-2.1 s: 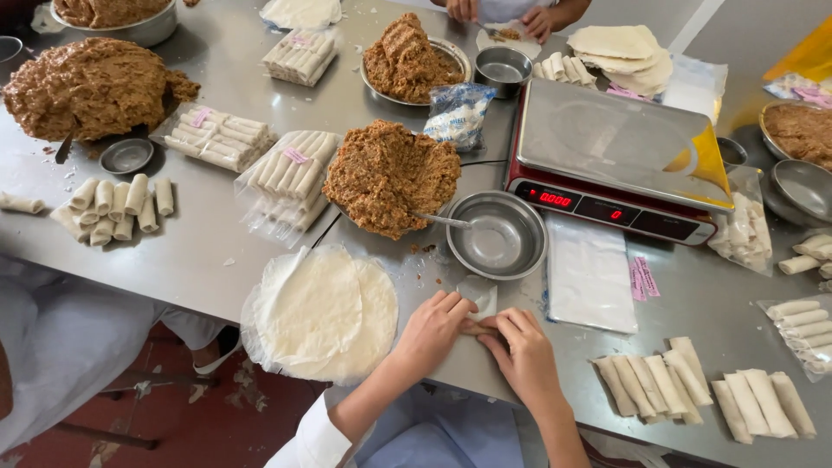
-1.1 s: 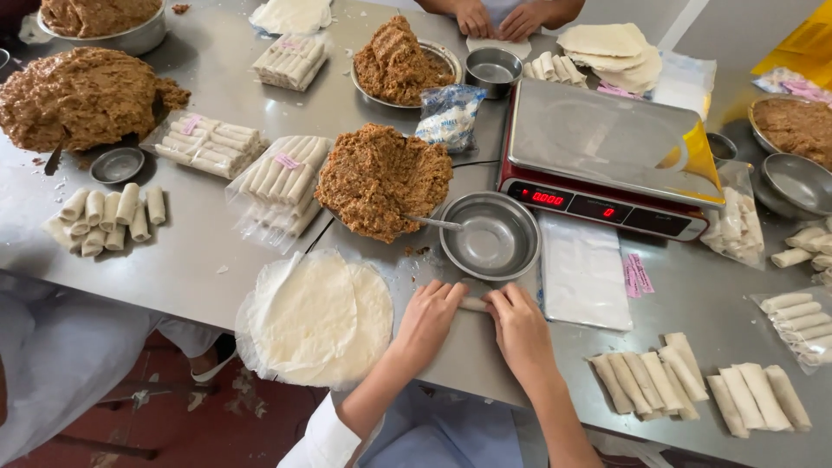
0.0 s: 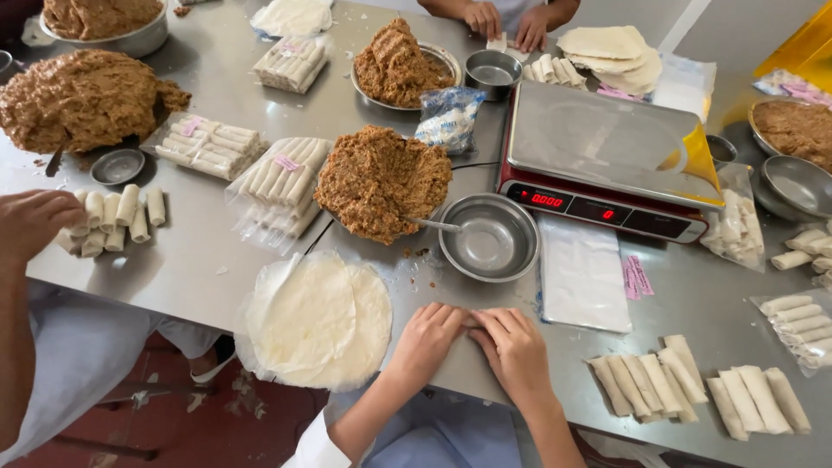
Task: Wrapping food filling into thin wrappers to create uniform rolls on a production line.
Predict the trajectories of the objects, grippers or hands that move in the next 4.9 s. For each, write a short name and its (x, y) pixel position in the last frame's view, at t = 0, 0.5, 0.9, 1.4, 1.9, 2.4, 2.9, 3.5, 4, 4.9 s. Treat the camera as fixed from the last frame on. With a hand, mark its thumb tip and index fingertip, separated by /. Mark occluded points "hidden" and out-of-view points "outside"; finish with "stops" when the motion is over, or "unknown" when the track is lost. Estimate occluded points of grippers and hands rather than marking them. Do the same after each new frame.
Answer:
filled spring roll: (471, 321) (488, 394) (689, 387) (675, 374) stops
thin spring roll wrapper: (322, 319) (322, 319) (322, 319) (333, 318) (333, 317) (317, 317) (471, 362) (465, 345) (457, 348) (463, 345)
left hand: (464, 322)/(464, 323) (489, 403)/(490, 375) (467, 366)/(473, 355) (319, 303)/(297, 280) (308, 274)/(291, 247) (294, 285)/(294, 286) (450, 350)/(447, 307) (434, 330)/(430, 305) (434, 335)/(436, 319) (431, 337)/(437, 322)
right hand: (473, 327)/(475, 313) (505, 399)/(508, 398) (682, 383)/(692, 372) (575, 364)/(568, 353) (452, 355)/(441, 348) (439, 361)/(447, 321) (499, 334)/(506, 331) (516, 305)/(511, 278) (445, 315)/(438, 292) (470, 287)/(471, 261)

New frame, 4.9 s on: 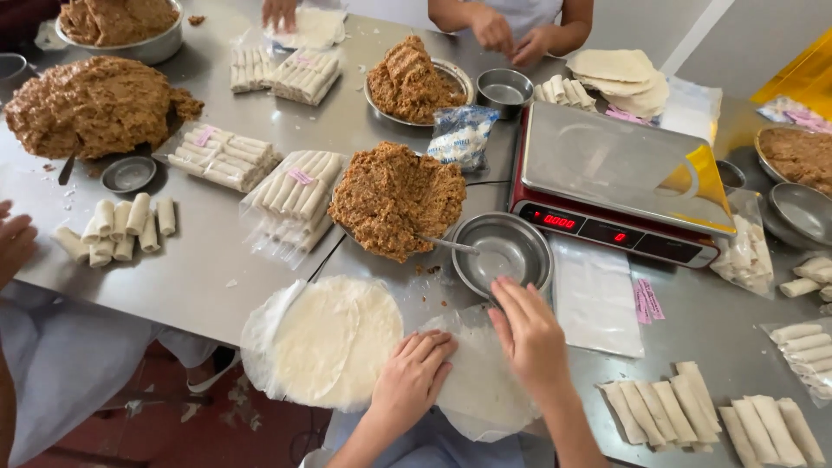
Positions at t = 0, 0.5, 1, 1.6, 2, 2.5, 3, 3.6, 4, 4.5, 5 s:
metal fork: (450, 244) (450, 244) (439, 228) (453, 216) (435, 205) (438, 208) (440, 217) (518, 353) (549, 400) (542, 391) (535, 395)
left hand: (450, 361)/(455, 345) (450, 364)/(454, 347) (452, 366)/(452, 347) (451, 365)/(450, 349) (452, 365)/(450, 349) (452, 366)/(451, 350) (452, 365)/(451, 352) (459, 429)/(454, 401) (469, 422)/(462, 416) (462, 415)/(464, 411) (458, 415)/(466, 411)
right hand: (490, 311)/(492, 285) (497, 362)/(501, 323) (445, 233)/(444, 242) (472, 217)/(489, 229) (450, 204)/(453, 209) (451, 207)/(454, 213) (443, 216)/(455, 229) (542, 365)/(536, 357) (578, 406)/(573, 403) (574, 400)/(567, 398) (567, 407)/(562, 406)

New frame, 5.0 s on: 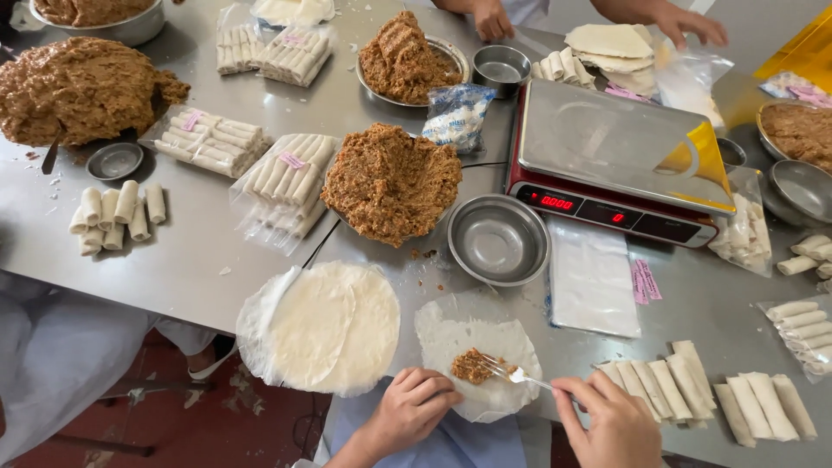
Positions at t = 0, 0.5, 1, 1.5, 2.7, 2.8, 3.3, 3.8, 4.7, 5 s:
thin spring roll wrapper: (477, 358) (477, 358) (478, 358) (468, 357) (474, 349) stops
metal fork: (529, 378) (520, 378) (547, 325) (432, 219) (438, 226) stops
left hand: (451, 399)/(459, 396) (450, 400)/(458, 397) (451, 400)/(458, 396) (453, 375)/(447, 382) (472, 366)/(466, 365) (473, 355)/(471, 355) (449, 380)/(458, 349) (479, 360)/(478, 360) (446, 366)/(456, 338) (433, 345)/(421, 351)
right hand: (560, 390)/(555, 388) (545, 388)/(544, 386) (578, 346)/(569, 336) (430, 243)/(420, 221) (491, 377)/(483, 368) (496, 366)/(488, 366) (513, 381)/(513, 357) (508, 367)/(497, 359) (486, 395)/(504, 350) (533, 367)/(520, 353)

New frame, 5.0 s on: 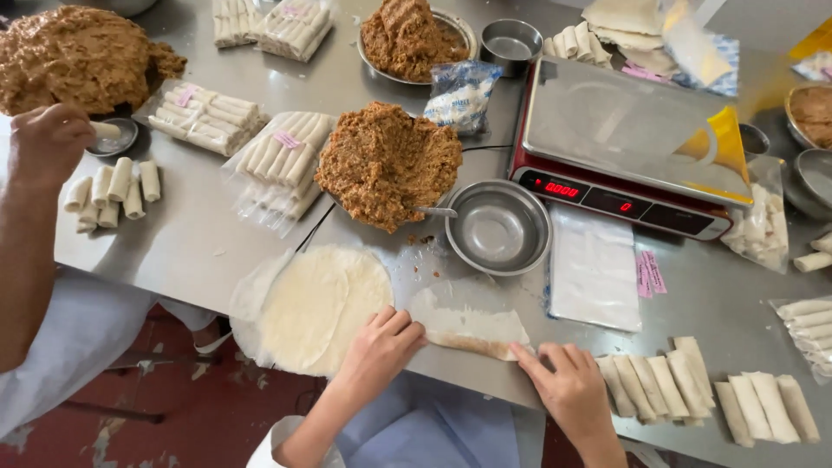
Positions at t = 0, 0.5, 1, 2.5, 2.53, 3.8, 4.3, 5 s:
thin spring roll wrapper: (471, 333) (476, 326) (475, 325) (474, 312) (473, 311) (470, 346) (672, 391) hidden
left hand: (426, 332)/(413, 338) (468, 350)/(465, 341) (468, 353)/(476, 341) (467, 325)/(463, 317) (465, 322)/(462, 315) (465, 349)/(467, 337) (482, 381)/(491, 361) (322, 290)/(315, 284)
right hand: (527, 358)/(514, 344) (491, 348)/(493, 340) (480, 358)/(478, 341) (483, 318)/(481, 312) (484, 320)/(481, 310) (473, 354)/(475, 329) (642, 401)/(654, 383) (488, 357)/(479, 348)

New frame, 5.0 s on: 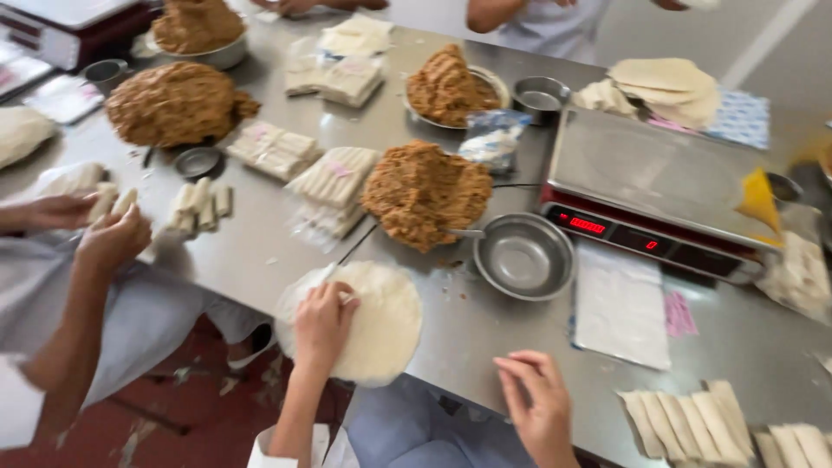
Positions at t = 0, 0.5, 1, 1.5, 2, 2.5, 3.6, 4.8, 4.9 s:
thin spring roll wrapper: (354, 320) (353, 321) (421, 360) (449, 360) (478, 363) (493, 357) (484, 349) (486, 357) (482, 357)
left hand: (355, 302)/(349, 296) (377, 304)/(355, 292) (414, 342)/(421, 345) (469, 322)/(468, 332) (470, 352)/(462, 312) (474, 347)/(480, 341) (478, 383)/(474, 384) (460, 345)/(463, 328) (460, 343)/(462, 326)
right hand: (505, 372)/(497, 363) (456, 370)/(449, 360) (452, 370)/(475, 307) (466, 375)/(481, 317) (508, 350)/(518, 330) (539, 349)/(547, 322) (539, 372)/(523, 361) (492, 297)/(492, 280) (483, 323)/(476, 305)

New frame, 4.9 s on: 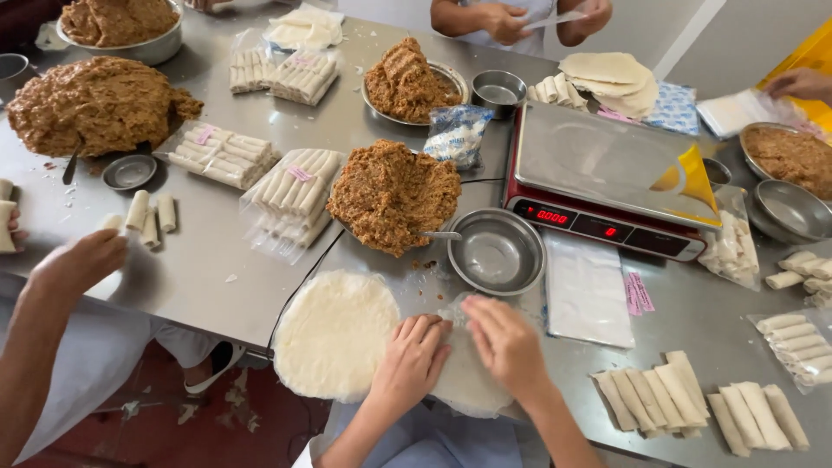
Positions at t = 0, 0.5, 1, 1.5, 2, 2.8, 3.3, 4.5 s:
metal fork: (442, 234) (442, 234) (442, 234) (442, 234) (437, 198) (431, 190) (444, 188) (512, 369)
left hand: (449, 345)/(448, 328) (454, 347)/(453, 332) (451, 341)/(450, 324) (446, 341)/(445, 327) (448, 344)/(444, 332) (449, 345)/(442, 337) (448, 346)/(443, 338) (441, 358)/(443, 357)
right hand: (470, 323)/(462, 305) (466, 342)/(481, 301) (450, 362)/(459, 319) (472, 280)/(470, 255) (468, 192)/(458, 198) (439, 193)/(448, 193) (462, 192)/(472, 201) (537, 371)/(540, 374)

